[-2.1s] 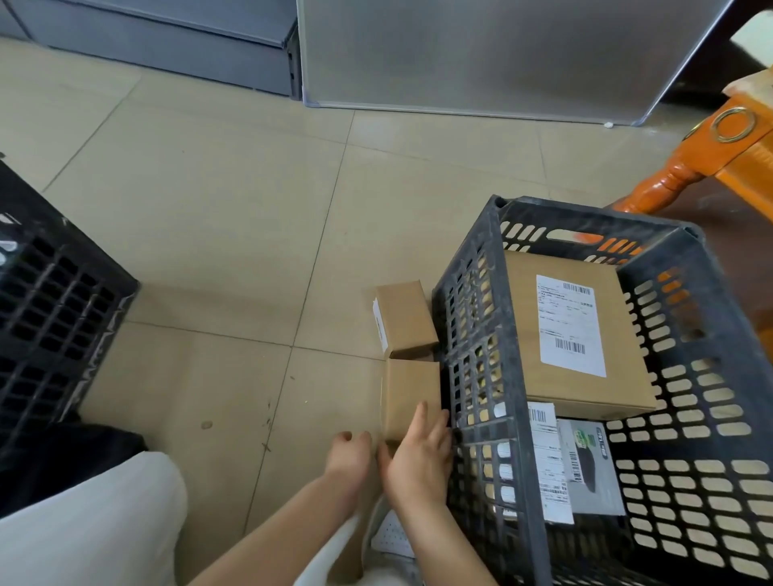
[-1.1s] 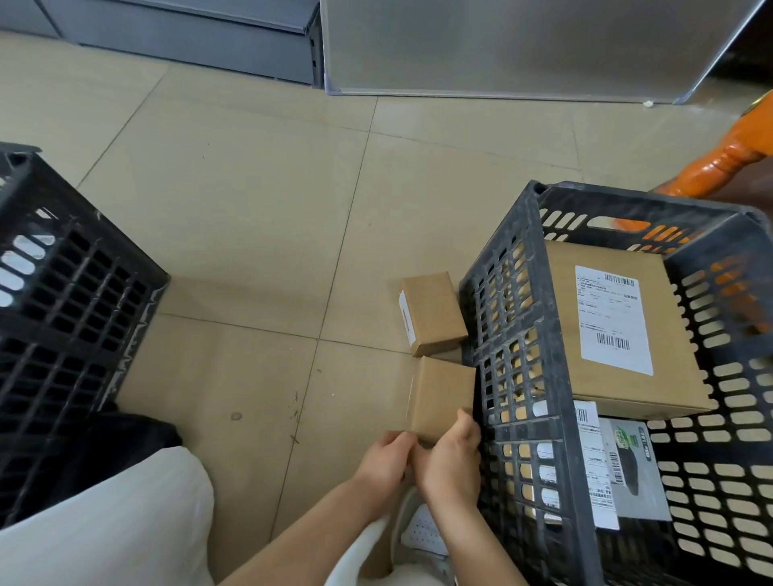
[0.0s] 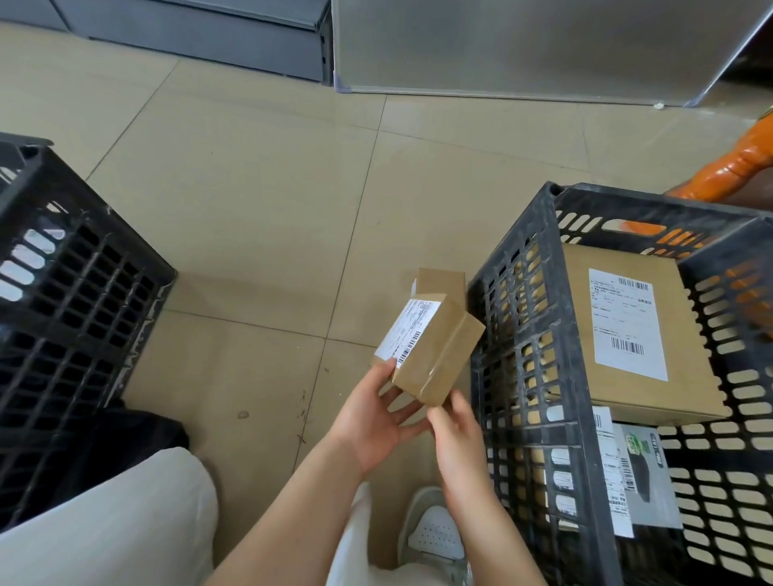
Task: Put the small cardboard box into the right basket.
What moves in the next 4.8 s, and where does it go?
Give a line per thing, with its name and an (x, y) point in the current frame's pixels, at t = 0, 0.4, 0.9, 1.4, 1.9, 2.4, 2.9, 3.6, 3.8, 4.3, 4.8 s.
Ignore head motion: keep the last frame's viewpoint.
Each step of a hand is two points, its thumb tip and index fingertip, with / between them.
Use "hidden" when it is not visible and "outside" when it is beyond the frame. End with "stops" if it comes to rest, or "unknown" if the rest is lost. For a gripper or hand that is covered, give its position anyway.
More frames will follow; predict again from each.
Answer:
small cardboard box with white label: (430, 348) (418, 340) (443, 314) (613, 358) (707, 418) (740, 498) (680, 480) (662, 478) (662, 479) (671, 483) (655, 469)
left hand: (402, 365)/(415, 366) (391, 358)/(385, 326) (394, 300)/(411, 279) (556, 285)/(561, 274) (620, 363)/(585, 305) (608, 409)/(571, 311) (607, 408)/(570, 311) (604, 406)/(567, 312) (607, 408)/(568, 311) (594, 390)/(573, 308) (453, 356)/(460, 333)
right hand: (426, 408)/(428, 373) (457, 381)/(468, 356) (517, 340)/(503, 317) (684, 387)/(630, 356) (746, 453)/(721, 426) outside/(750, 501) (706, 514)/(687, 481) (659, 495)/(661, 491) (657, 493)/(665, 493) (695, 474)/(691, 477) (618, 306)/(639, 264)

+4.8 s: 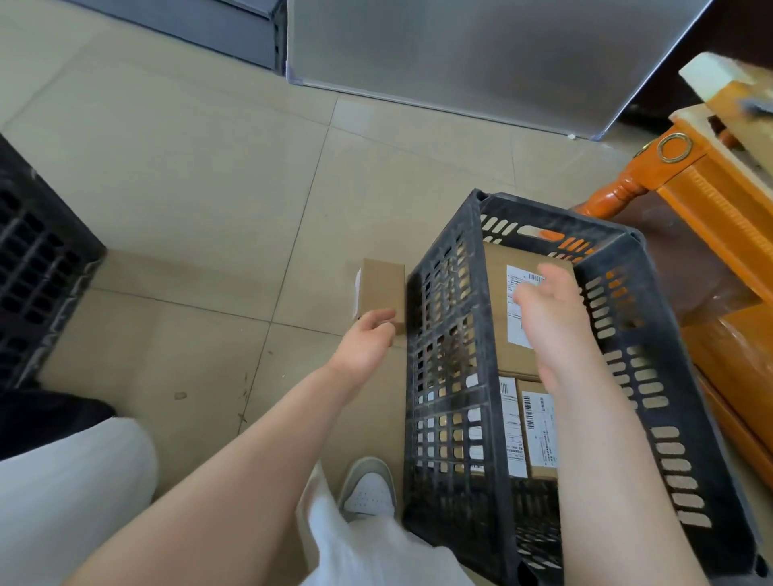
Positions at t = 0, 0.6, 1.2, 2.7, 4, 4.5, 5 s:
small cardboard box with white label: (380, 292) (380, 292) (378, 287) (341, 253) (449, 271) (585, 328) (644, 414)
left hand: (391, 333)/(398, 314) (320, 359)/(327, 355) (320, 385)/(325, 381) (315, 285)/(344, 309) (439, 313)/(403, 308) (518, 386)/(482, 323) (510, 402)/(487, 329)
right hand: (519, 289)/(536, 259) (383, 267)/(406, 239) (351, 308)/(395, 302) (342, 306)/(374, 276) (475, 308)/(472, 306) (628, 363)/(607, 351) (694, 440)/(674, 428)

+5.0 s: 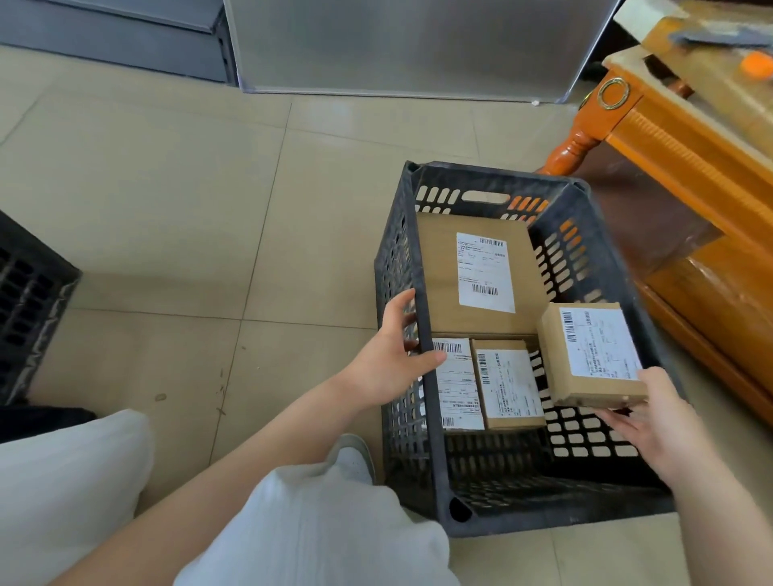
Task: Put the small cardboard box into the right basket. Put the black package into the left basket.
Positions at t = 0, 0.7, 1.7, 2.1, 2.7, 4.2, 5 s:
small cardboard box with white label: (592, 354) (569, 380) (562, 379) (562, 380) (562, 381) hidden hidden
black plastic package with white label: (42, 420) (42, 420) (42, 420) (42, 420) (42, 420) outside (30, 447)
left hand: (443, 354)/(418, 289) (438, 351)/(413, 290) (438, 352)/(413, 291) (437, 351)/(412, 295) (409, 320)/(382, 281) (77, 421)/(94, 397) (65, 359)/(74, 360)
right hand: (637, 371)/(622, 364) (594, 392)/(585, 389) (558, 411)/(567, 402) (555, 399)/(587, 396) (558, 360)/(605, 360) (272, 351)/(287, 344) (256, 345)/(257, 351)

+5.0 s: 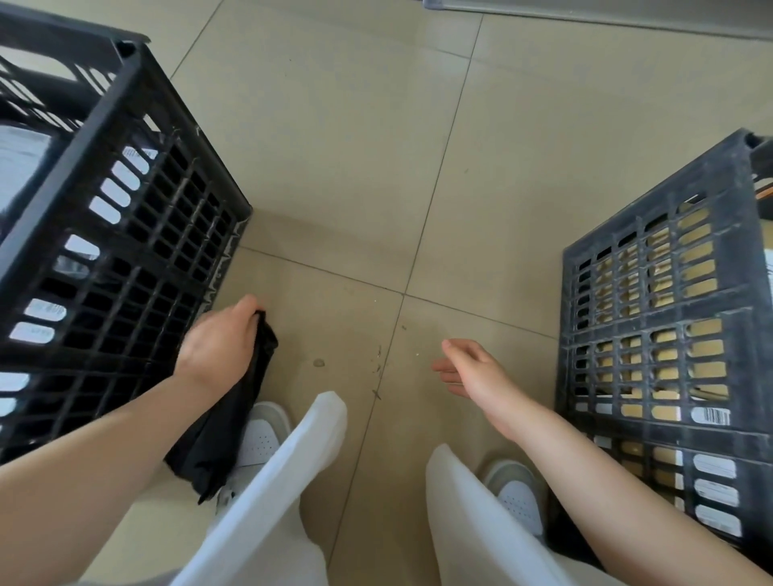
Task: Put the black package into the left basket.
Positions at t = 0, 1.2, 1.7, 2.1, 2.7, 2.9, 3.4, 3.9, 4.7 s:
black plastic package with white label: (223, 408) (374, 322) (375, 247) (179, 157) outside outside outside outside outside
left hand: (251, 314)/(257, 315) (316, 252)/(351, 264) (348, 265)/(350, 257) (200, 225)/(200, 195) (53, 159)/(78, 142) outside outside outside (11, 234)/(13, 238)
right hand: (440, 341)/(439, 347) (406, 326)/(398, 325) (398, 241)/(396, 246) (286, 200)/(297, 211) (147, 116)/(159, 129) (166, 51)/(171, 53) outside/(142, 22) (89, 53)/(119, 79) (50, 275)/(9, 201)

